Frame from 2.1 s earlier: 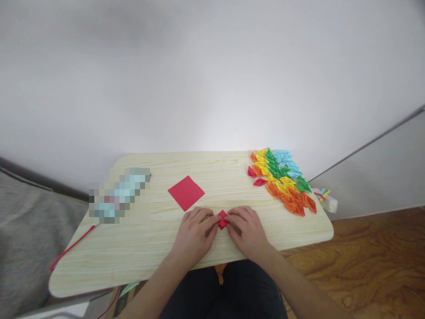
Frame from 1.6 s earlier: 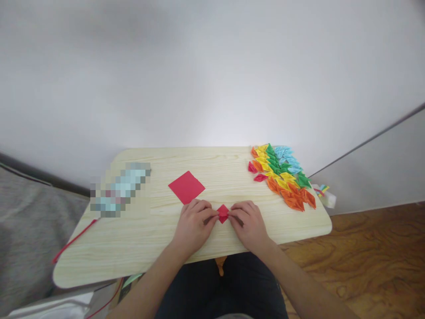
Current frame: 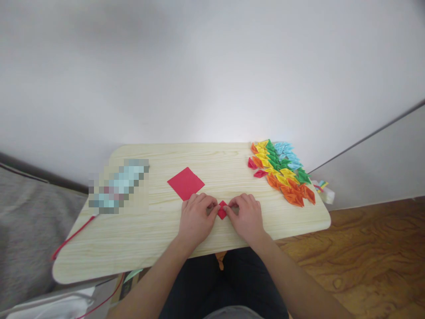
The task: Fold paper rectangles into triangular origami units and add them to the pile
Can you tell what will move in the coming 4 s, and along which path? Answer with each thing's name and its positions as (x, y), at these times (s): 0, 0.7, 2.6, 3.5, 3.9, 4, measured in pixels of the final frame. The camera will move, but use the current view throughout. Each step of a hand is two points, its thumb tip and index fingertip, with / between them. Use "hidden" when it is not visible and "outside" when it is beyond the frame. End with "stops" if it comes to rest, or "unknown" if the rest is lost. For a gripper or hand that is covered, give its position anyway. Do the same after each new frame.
red folded origami unit: (222, 210) (225, 210) (231, 201) (222, 213) (223, 221) (223, 220)
right hand: (226, 207)/(230, 208) (231, 207)/(229, 205) (229, 205)/(228, 202) (226, 219)/(222, 216) (230, 226)/(225, 224) (230, 226)/(226, 224)

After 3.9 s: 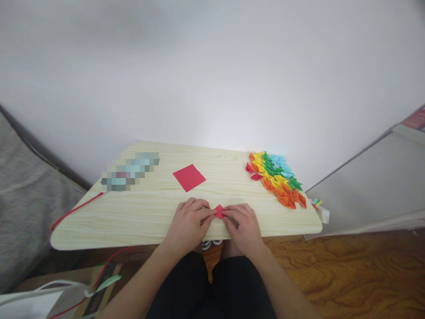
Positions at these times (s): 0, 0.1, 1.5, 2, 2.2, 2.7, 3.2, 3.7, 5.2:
red folded origami unit: (219, 212) (219, 211) (219, 210) (219, 209) (219, 211) (218, 209) (228, 171) (230, 111) (232, 116)
left hand: (213, 214)/(217, 214) (213, 215)/(216, 214) (214, 209)/(212, 211) (213, 209)/(219, 204) (212, 211)/(221, 208) (210, 212)/(219, 207) (224, 170)/(224, 172) (229, 101)/(228, 116) (229, 106)/(230, 114)
right hand: (225, 216)/(220, 214) (225, 217)/(222, 215) (226, 211)/(226, 211) (229, 212)/(224, 211) (229, 214)/(224, 212) (223, 212)/(221, 208) (227, 173)/(229, 172) (235, 106)/(238, 99) (235, 112)/(240, 110)

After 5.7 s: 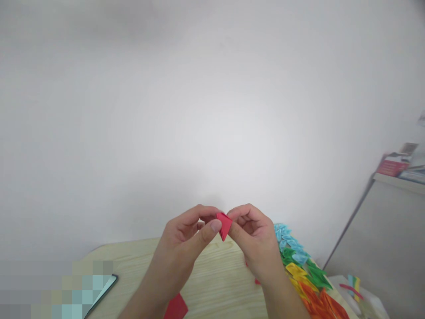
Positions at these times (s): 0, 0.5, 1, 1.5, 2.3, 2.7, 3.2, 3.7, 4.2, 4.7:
red folded origami unit: (224, 225) (222, 224) (221, 222) (218, 227) (218, 230) (219, 225) (217, 226) (222, 238) (222, 222) (219, 216)
left hand: (221, 221)/(223, 218) (220, 223)/(220, 218) (219, 222)/(220, 222) (215, 226)/(218, 231) (216, 226)/(219, 235) (215, 219)/(218, 225) (211, 217)/(213, 220) (219, 225)/(223, 222) (217, 219)/(221, 219) (215, 222)/(218, 223)
right hand: (225, 222)/(228, 221) (227, 223)/(221, 226) (226, 224)/(219, 223) (225, 224)/(220, 226) (224, 226)/(219, 228) (229, 219)/(227, 219) (228, 221)/(222, 231) (223, 231)/(221, 233) (225, 218)/(222, 222) (220, 215)/(221, 227)

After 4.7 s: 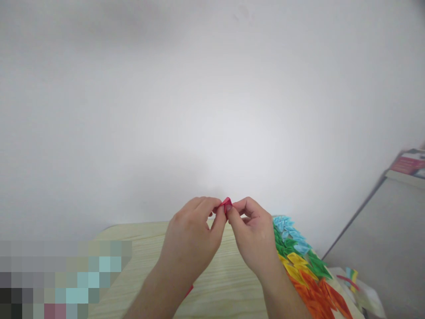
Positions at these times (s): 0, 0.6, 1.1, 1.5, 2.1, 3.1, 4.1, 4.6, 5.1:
red folded origami unit: (226, 205) (230, 202) (239, 197) (238, 201) (231, 207) (230, 209) (228, 211) (228, 210) (227, 207)
left hand: (222, 210)/(225, 211) (221, 207)/(226, 204) (230, 210)/(236, 198) (230, 205)/(228, 200) (227, 210)/(227, 202) (225, 211)/(225, 211) (225, 209)/(225, 211) (222, 209)/(223, 211) (220, 204)/(218, 203)
right hand: (228, 204)/(228, 216) (228, 202)/(227, 216) (236, 200)/(232, 209) (233, 203)/(228, 207) (234, 205)/(231, 201) (236, 212)/(231, 210) (234, 213)/(231, 213) (238, 210)/(236, 212) (236, 206)/(231, 209)

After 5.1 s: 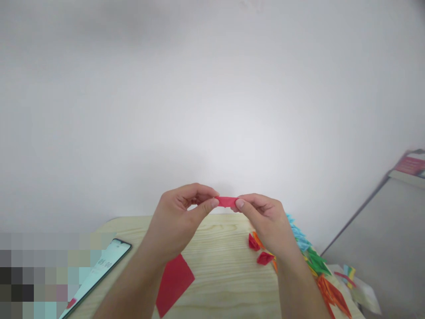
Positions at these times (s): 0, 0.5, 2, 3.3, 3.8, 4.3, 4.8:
red folded origami unit: (227, 202) (228, 201) (226, 203) (229, 205) (230, 206) (229, 206) (224, 212)
left hand: (221, 199)/(219, 198) (222, 200)/(221, 199) (217, 202)/(220, 203) (225, 206)/(230, 198) (227, 207)/(233, 203) (226, 205)/(231, 203) (223, 205)/(228, 207)
right hand: (237, 201)/(232, 204) (240, 197)/(241, 214) (237, 203)/(235, 201) (234, 209)/(230, 206) (235, 210)/(231, 209) (233, 210)/(229, 206) (233, 209)/(229, 210)

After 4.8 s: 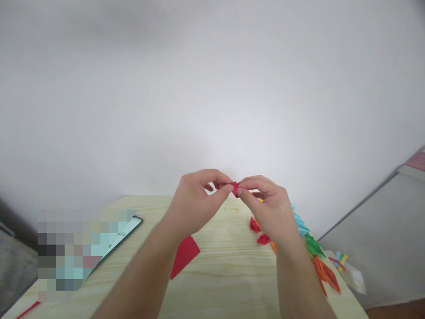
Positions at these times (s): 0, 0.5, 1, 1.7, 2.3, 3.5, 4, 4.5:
red folded origami unit: (236, 189) (236, 219) (257, 218) (252, 209) (254, 213) stops
red square paper sheet: (184, 253) (184, 253) (184, 253) (184, 253) (184, 253) (198, 271) stops
left hand: (231, 186)/(236, 188) (233, 213)/(237, 216) (189, 260)/(190, 245) (183, 269)/(183, 257) (184, 265)/(185, 261) (186, 262)/(186, 261) (186, 260)/(187, 258) (188, 264)/(186, 257)
right hand: (241, 190)/(237, 191) (241, 217)/(238, 220) (255, 220)/(256, 217) (254, 208)/(257, 204) (206, 252)/(204, 249) (202, 261)/(200, 252) (199, 253)/(196, 249) (198, 254)/(194, 249)

